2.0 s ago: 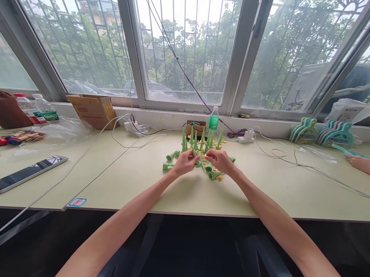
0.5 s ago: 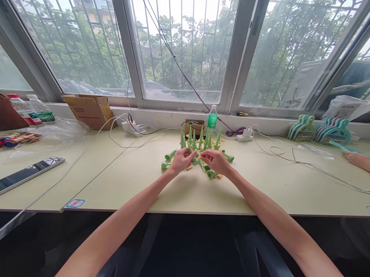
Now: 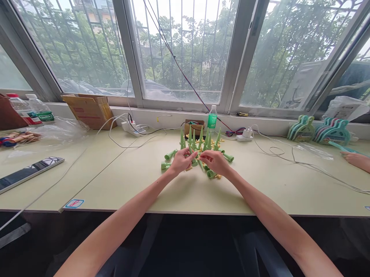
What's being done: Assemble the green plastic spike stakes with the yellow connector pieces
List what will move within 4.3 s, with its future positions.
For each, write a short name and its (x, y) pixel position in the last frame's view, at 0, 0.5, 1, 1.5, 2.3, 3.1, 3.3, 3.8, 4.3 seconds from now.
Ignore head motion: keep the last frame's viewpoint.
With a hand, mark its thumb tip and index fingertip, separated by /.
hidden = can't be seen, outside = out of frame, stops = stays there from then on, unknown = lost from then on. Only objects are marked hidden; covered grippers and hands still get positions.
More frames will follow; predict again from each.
green plastic spike stake: (193, 156) (193, 157) (190, 154) (189, 151) stops
yellow connector piece: (199, 158) (200, 157) (200, 146) (195, 154) (193, 156) (194, 155) stops
right hand: (200, 158)/(200, 161) (201, 156)/(205, 162) (200, 146)/(208, 154) (197, 156)/(198, 158) (195, 158)/(198, 160) (197, 156)/(198, 160) (197, 156)/(198, 160) (197, 155)/(199, 159) (197, 153)/(202, 160)

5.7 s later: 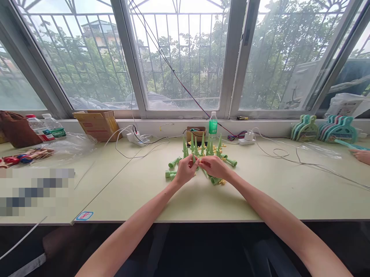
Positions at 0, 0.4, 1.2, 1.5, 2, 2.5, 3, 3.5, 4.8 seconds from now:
right hand: (200, 164)/(206, 169) (200, 163)/(205, 168) (200, 162)/(207, 168) (200, 162)/(204, 166) (200, 162)/(199, 159) (200, 162)/(199, 160) (200, 162)/(200, 164) (201, 162)/(203, 166) (201, 162)/(197, 160)

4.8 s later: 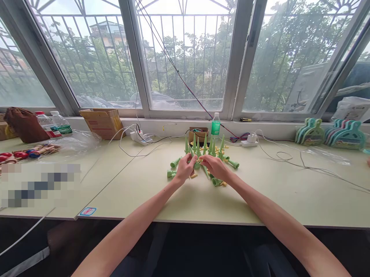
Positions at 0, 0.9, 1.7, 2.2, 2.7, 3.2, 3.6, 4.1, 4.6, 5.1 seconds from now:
green plastic spike stake: (193, 155) (199, 155) (196, 156) (198, 156) (197, 162) (198, 156) (199, 159) (198, 159) (200, 162) (203, 165)
yellow connector piece: (199, 160) (203, 159) (200, 160) (202, 160) (201, 159) (202, 160) (203, 160) (203, 160) (205, 159) (206, 158)
left hand: (198, 156)/(193, 162) (203, 161)/(200, 164) (199, 157)/(196, 162) (202, 160)/(202, 160) (199, 155)/(199, 158) (202, 159)/(200, 162) (200, 157)/(199, 160) (195, 153)/(196, 160) (199, 156)/(200, 159) (205, 164)/(200, 159)
right hand: (202, 162)/(199, 161) (204, 160)/(209, 167) (203, 161)/(202, 163) (204, 161)/(207, 168) (201, 164)/(202, 163) (203, 162)/(210, 169) (204, 160)/(209, 167) (205, 160)/(209, 165) (206, 160)/(210, 165) (207, 158)/(213, 165)

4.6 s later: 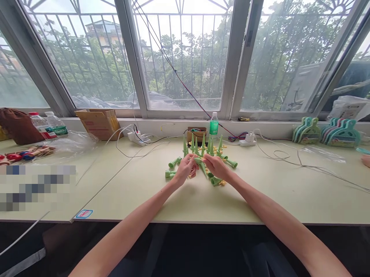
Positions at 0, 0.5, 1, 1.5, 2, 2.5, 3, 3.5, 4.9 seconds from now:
left hand: (197, 156)/(198, 159) (203, 164)/(198, 159) (194, 153)/(195, 162) (195, 154)/(201, 174) (196, 155)/(205, 171) (197, 155)/(203, 167) (197, 156)/(199, 162) (200, 161)/(198, 163) (200, 158)/(200, 167)

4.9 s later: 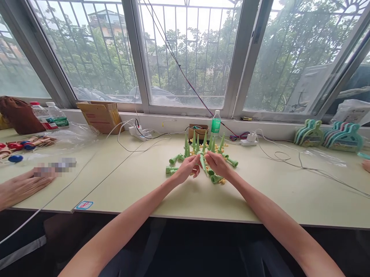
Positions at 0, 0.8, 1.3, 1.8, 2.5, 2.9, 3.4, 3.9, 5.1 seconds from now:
left hand: (201, 155)/(200, 164) (205, 164)/(204, 159) (201, 155)/(202, 167) (201, 159)/(202, 165) (204, 164)/(205, 164) (205, 164)/(203, 166) (205, 163)/(201, 165) (204, 163)/(197, 167) (202, 159)/(199, 168)
right hand: (206, 156)/(210, 163) (206, 154)/(211, 166) (208, 155)/(212, 163) (207, 157)/(212, 164) (205, 155)/(214, 168) (205, 156)/(213, 166) (204, 156)/(213, 163) (205, 156)/(214, 163) (199, 163)/(208, 168)

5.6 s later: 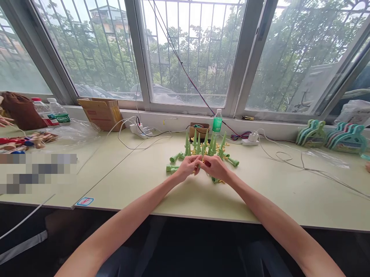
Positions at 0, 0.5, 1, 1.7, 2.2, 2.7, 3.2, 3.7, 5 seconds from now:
green plastic spike stake: (203, 154) (202, 154) (202, 154) (201, 155) (193, 150) (192, 151) (192, 151) (193, 152) (200, 157)
yellow connector piece: (203, 162) (203, 162) (202, 162) (202, 161) (197, 153) (195, 153) (196, 153) (196, 154) hidden
yellow connector piece: hidden hidden hidden hidden (192, 171) (192, 171) (190, 172) (191, 173) (206, 150)
left hand: (204, 157)/(199, 166) (203, 156)/(200, 166) (203, 157)/(200, 167) (204, 157)/(201, 164) (196, 149)/(193, 152) (195, 148)/(192, 151) (196, 149)/(194, 152) (197, 150)/(195, 153) (204, 162)/(198, 163)
right hand: (200, 162)/(209, 167) (199, 163)/(209, 167) (199, 163)/(208, 168) (199, 162)/(207, 167) (203, 158)/(206, 163) (196, 171)/(189, 172) (194, 174)/(189, 174) (193, 176)/(190, 177) (210, 154)/(204, 150)

